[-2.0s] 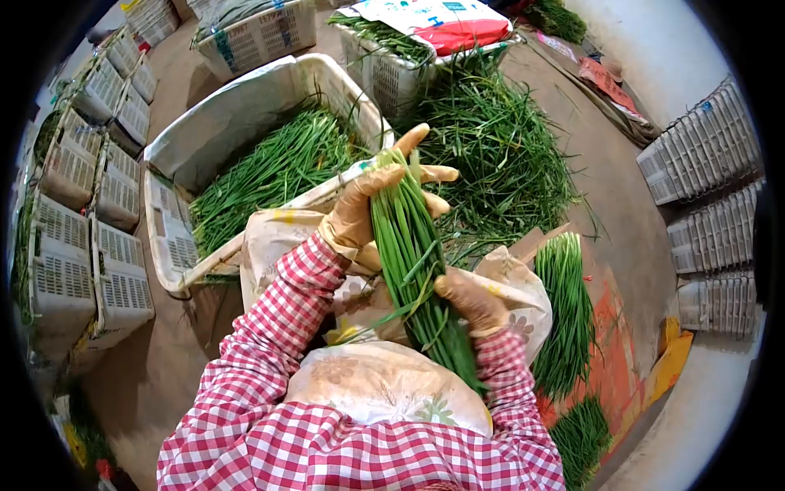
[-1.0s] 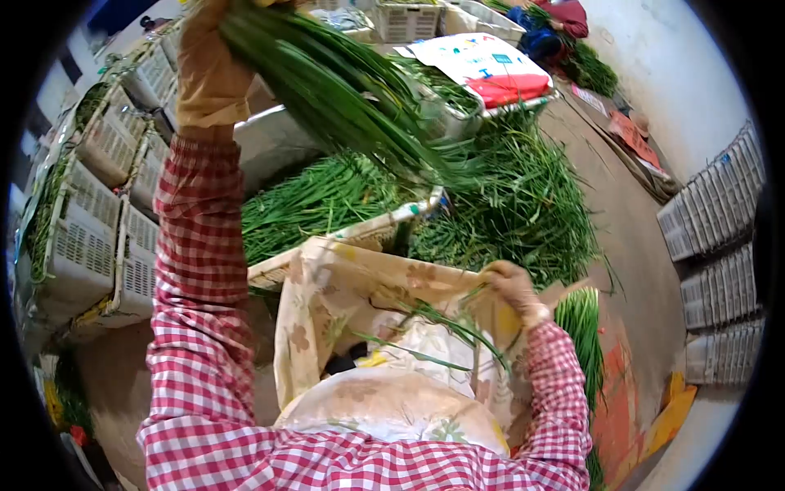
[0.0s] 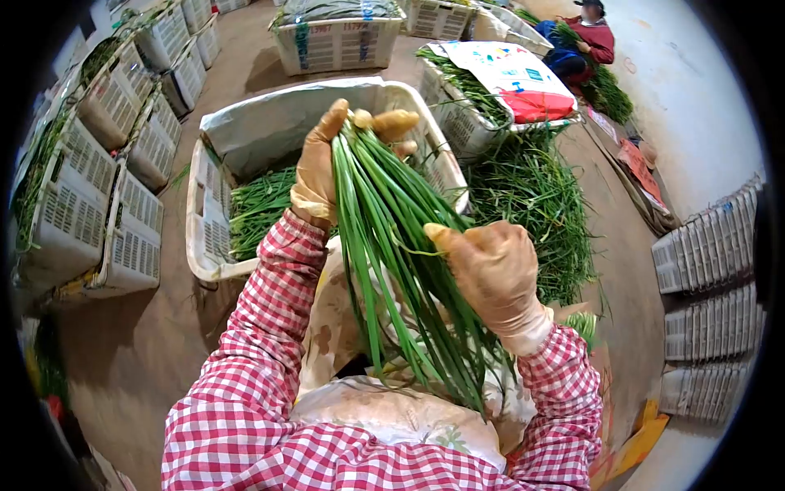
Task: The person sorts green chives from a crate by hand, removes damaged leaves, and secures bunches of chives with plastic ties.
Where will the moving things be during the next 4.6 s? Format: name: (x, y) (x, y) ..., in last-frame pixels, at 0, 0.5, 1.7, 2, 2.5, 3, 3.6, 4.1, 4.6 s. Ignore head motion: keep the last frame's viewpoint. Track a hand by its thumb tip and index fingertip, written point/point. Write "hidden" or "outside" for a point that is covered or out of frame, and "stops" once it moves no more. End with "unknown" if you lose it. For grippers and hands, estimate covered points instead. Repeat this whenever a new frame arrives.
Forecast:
handful of green chives: (399, 239) (369, 260) (516, 172) (580, 235) (587, 280) (673, 413) (639, 424) (598, 364) hidden
large bundle of chives: (581, 329) (581, 329) (581, 329) (581, 329) (581, 329) (581, 329) (581, 329) (581, 329) (611, 365)
yellowed chive leaf: (411, 248) (551, 233) hidden hidden hidden hidden hidden hidden hidden
left hand: (350, 106)/(372, 125) (315, 147)/(326, 163) (505, 32)/(515, 44) (584, 382)/(587, 380) (560, 385)/(560, 376) unknown
right hand: (454, 241)/(440, 230) (630, 204)/(617, 182) (536, 343)/(541, 339) (543, 352)/(546, 344) (573, 388)/(587, 366) (653, 379)/(702, 348) (625, 438)/(644, 427) (594, 371)/(612, 363) (562, 366)/(590, 359)

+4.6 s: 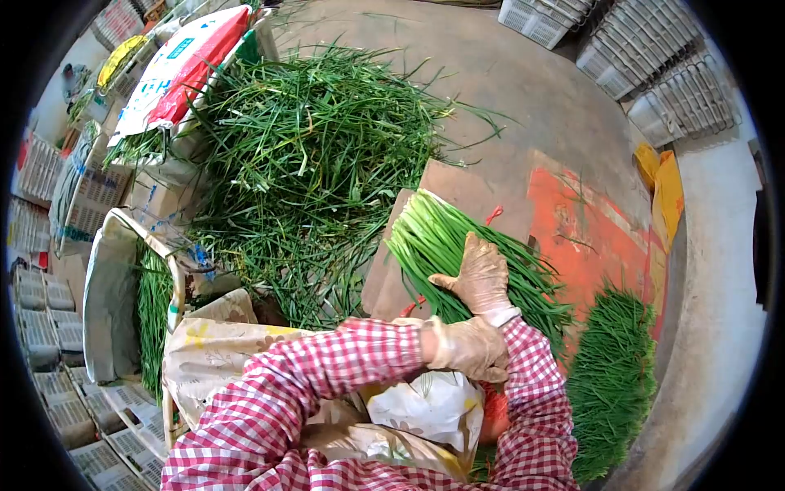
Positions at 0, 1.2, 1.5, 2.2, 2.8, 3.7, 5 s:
large bundle of chives: (472, 260) (473, 279) (471, 280) (462, 274) (462, 274) (475, 289) (480, 296)
red plastic tie: (493, 216) (477, 201) (474, 197) (425, 301) (419, 303) (462, 245) (474, 245)
left hand: (496, 375)/(489, 362) (480, 238)/(464, 240) (477, 245)/(464, 243) (389, 308)/(405, 297) (384, 333)/(397, 325) (460, 262)/(460, 268) (465, 253)/(462, 257)
right hand: (434, 282)/(474, 234) (488, 215)/(495, 218) (465, 207)/(465, 211) (462, 199)/(459, 204) (462, 209)/(460, 211) (448, 228)/(452, 228) (465, 245)/(454, 246)

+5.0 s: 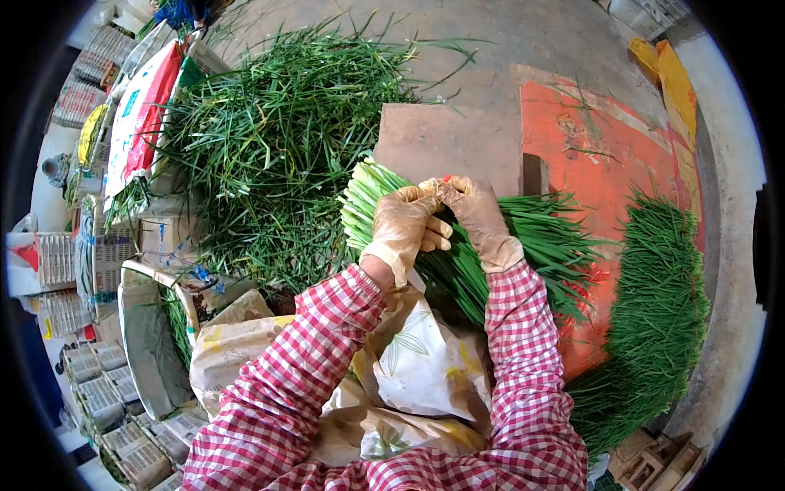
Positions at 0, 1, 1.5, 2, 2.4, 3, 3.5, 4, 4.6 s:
large bundle of chives: (472, 239) (463, 215) (477, 205) (460, 176) (532, 130) (564, 139) (437, 195) (429, 186) (431, 185)
red plastic tie: (444, 182) (400, 200) (401, 204) (401, 206) (389, 186) (407, 172) (395, 201) stops
left hand: (438, 194)/(438, 199) (390, 263)/(376, 189) (404, 206)/(405, 175) (384, 160)/(389, 170) (355, 108)/(401, 100) (392, 135)/(428, 145) (376, 133)/(408, 121) (301, 114)/(350, 111) (363, 225)/(357, 220)
right hand: (436, 184)/(429, 189) (400, 224)/(404, 216) (378, 232)/(381, 199) (379, 232)/(375, 239) (447, 251)/(427, 211) (466, 219)/(472, 188) (382, 247)/(382, 262) (382, 135)/(369, 148) (386, 132)/(375, 148)

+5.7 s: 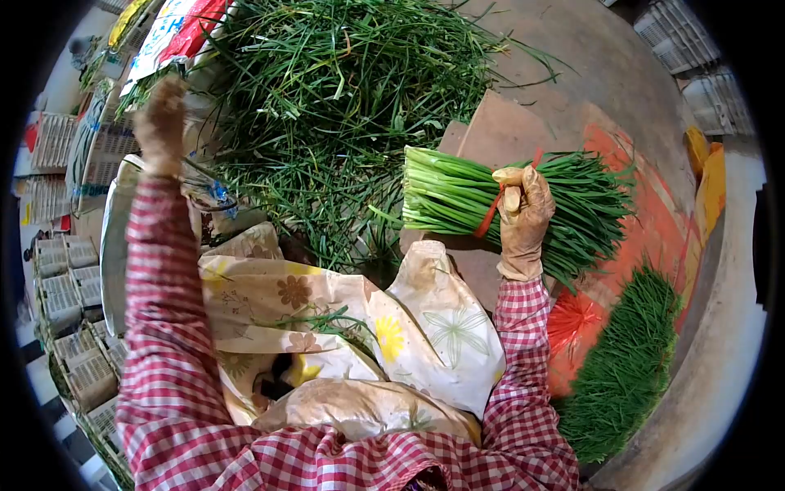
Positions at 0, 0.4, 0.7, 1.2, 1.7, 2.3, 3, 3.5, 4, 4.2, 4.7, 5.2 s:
large bundle of chives: (515, 203) (521, 202) (524, 201) (542, 204) (551, 194) (552, 201) (668, 364) (535, 452) (551, 433) stops
red plastic tie: (489, 214) (492, 211) (494, 211) (525, 191) (505, 197) (487, 203) (652, 370) (525, 455) (540, 435) (540, 435) (540, 435) hidden
red plastic tie: hidden hidden hidden hidden hidden hidden hidden hidden hidden (548, 330) (565, 337) (525, 329)
white plastic crate of chives: (123, 252) (123, 252) (123, 252) (123, 252) (123, 252) (123, 252) (123, 252) (123, 252) (123, 252) (123, 252) (123, 252) (177, 320)
left hand: (165, 84)/(180, 77) (373, 234)/(378, 180) (211, 131)/(216, 127) (432, 165)/(440, 137) (478, 209)/(484, 168) (471, 227)/(489, 171) (623, 410)/(658, 353) (499, 184)/(492, 130) (400, 175)/(390, 117) (264, 157)/(256, 109) (180, 230)/(177, 197) (181, 270)/(173, 241)
right hand: (520, 175)/(506, 174) (516, 176)/(506, 175) (522, 180)/(507, 180) (534, 182)/(508, 191) (489, 170)/(486, 176) (523, 282)/(520, 267) (660, 421)/(663, 387) (535, 450)/(528, 447) (546, 356)/(548, 353) (545, 340)/(547, 340) (563, 345)/(558, 347) (502, 361)/(504, 360)

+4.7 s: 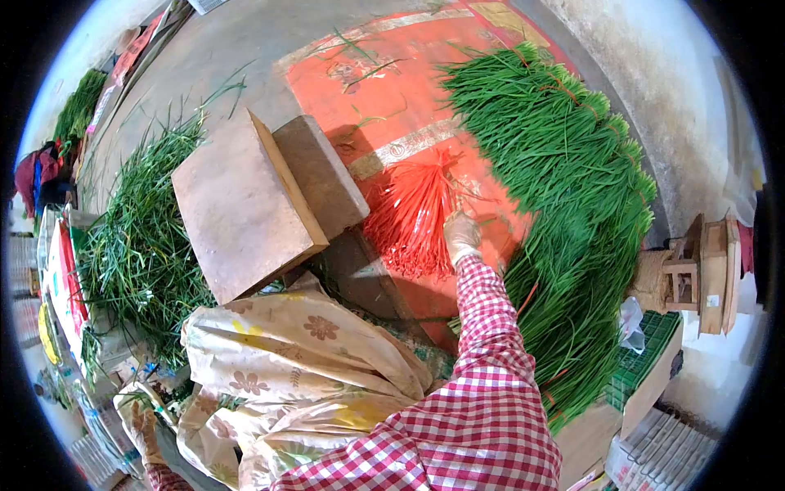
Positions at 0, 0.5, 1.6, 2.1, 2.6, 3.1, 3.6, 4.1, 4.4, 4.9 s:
red plastic tie: (455, 206) (413, 245) hidden (152, 387) stops
white plastic crate of chives: (159, 436) (158, 445) (190, 463) (203, 468) (216, 466) (219, 468) (219, 466) (219, 462) (214, 455) (202, 450)
handful of untrimmed chives: hidden hidden hidden hidden hidden (246, 474) (253, 472) (256, 472) (220, 490) (196, 489)
left hand: (144, 413)/(133, 399) (162, 434)/(150, 423) outside outside outside outside outside outside outside outside
right hand: (450, 215)/(453, 221) (418, 289)/(422, 286) (196, 205)/(191, 198) (122, 308)/(115, 296) (209, 479)/(198, 479) (260, 469)/(242, 480) (255, 465)/(241, 476) (253, 463)/(242, 470) (223, 485)/(208, 485) (211, 488)/(202, 480)

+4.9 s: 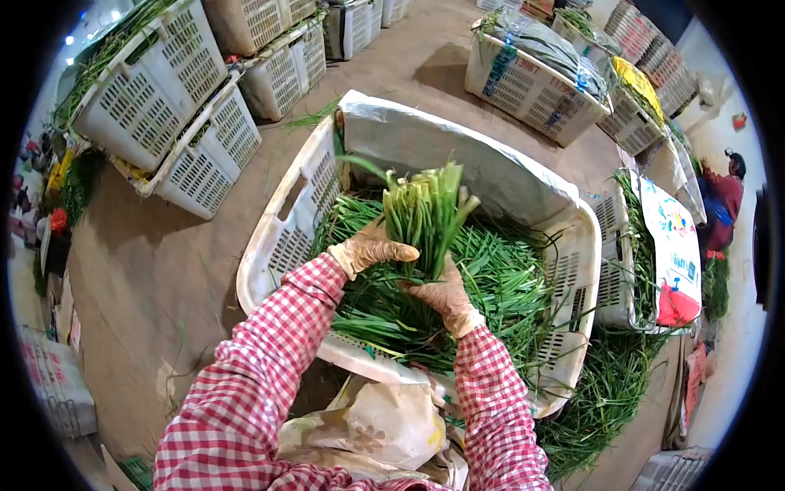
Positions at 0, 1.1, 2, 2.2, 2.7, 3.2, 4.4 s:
handful of untrimmed chives: (426, 239) (439, 324) (226, 181) (147, 190) (529, 414) outside hidden
left hand: (413, 258)/(416, 203) (448, 360)/(462, 190) (176, 83)/(212, 77) (122, 103)/(169, 65) (564, 300)/(628, 286) outside unknown
right hand: (401, 281)/(418, 244) (487, 328)/(477, 219) (430, 354)/(430, 314) (449, 337)/(463, 305) outside/(553, 457) unknown

